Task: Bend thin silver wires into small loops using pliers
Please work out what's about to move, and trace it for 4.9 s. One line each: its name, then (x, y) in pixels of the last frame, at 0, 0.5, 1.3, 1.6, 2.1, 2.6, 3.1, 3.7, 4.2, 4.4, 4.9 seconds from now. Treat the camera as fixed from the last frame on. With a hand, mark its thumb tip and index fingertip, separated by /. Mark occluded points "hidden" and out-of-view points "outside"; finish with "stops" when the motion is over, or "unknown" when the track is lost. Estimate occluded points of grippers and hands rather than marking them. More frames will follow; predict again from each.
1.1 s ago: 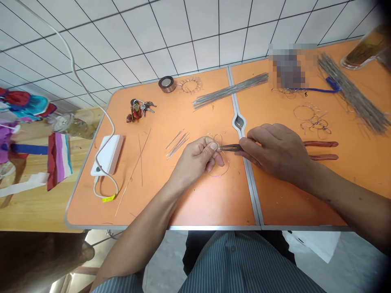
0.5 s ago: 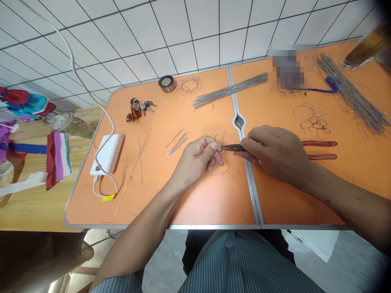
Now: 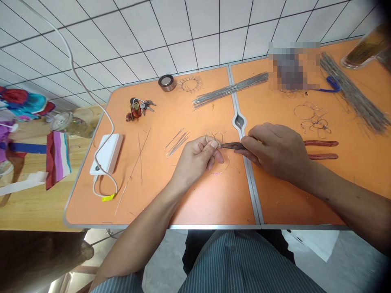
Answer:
yellow-handled needle-nose pliers: (240, 146) (240, 146) (242, 148) (242, 149) (243, 150) (242, 149) (240, 147) (245, 133) (245, 130) stops
thin silver wire ring with loops: (218, 153) (217, 152) (217, 153) (218, 153) (218, 151) (217, 150) (217, 148) (231, 160) stops
left hand: (222, 138)/(219, 155) (221, 138)/(223, 144) (224, 140)/(222, 146) (223, 139)/(222, 146) (232, 146)/(221, 144) (230, 143)/(220, 143) (225, 139)/(218, 141) (243, 158)/(233, 157) (243, 155)/(235, 157) (236, 149)/(238, 155) (233, 147)/(239, 158)
right hand: (237, 148)/(250, 147) (237, 148)/(249, 147) (235, 152)/(247, 153) (234, 151)/(254, 158) (230, 152)/(260, 158) (230, 152)/(257, 160) (234, 148)/(251, 160) (236, 142)/(244, 148) (236, 139)/(240, 144) stops

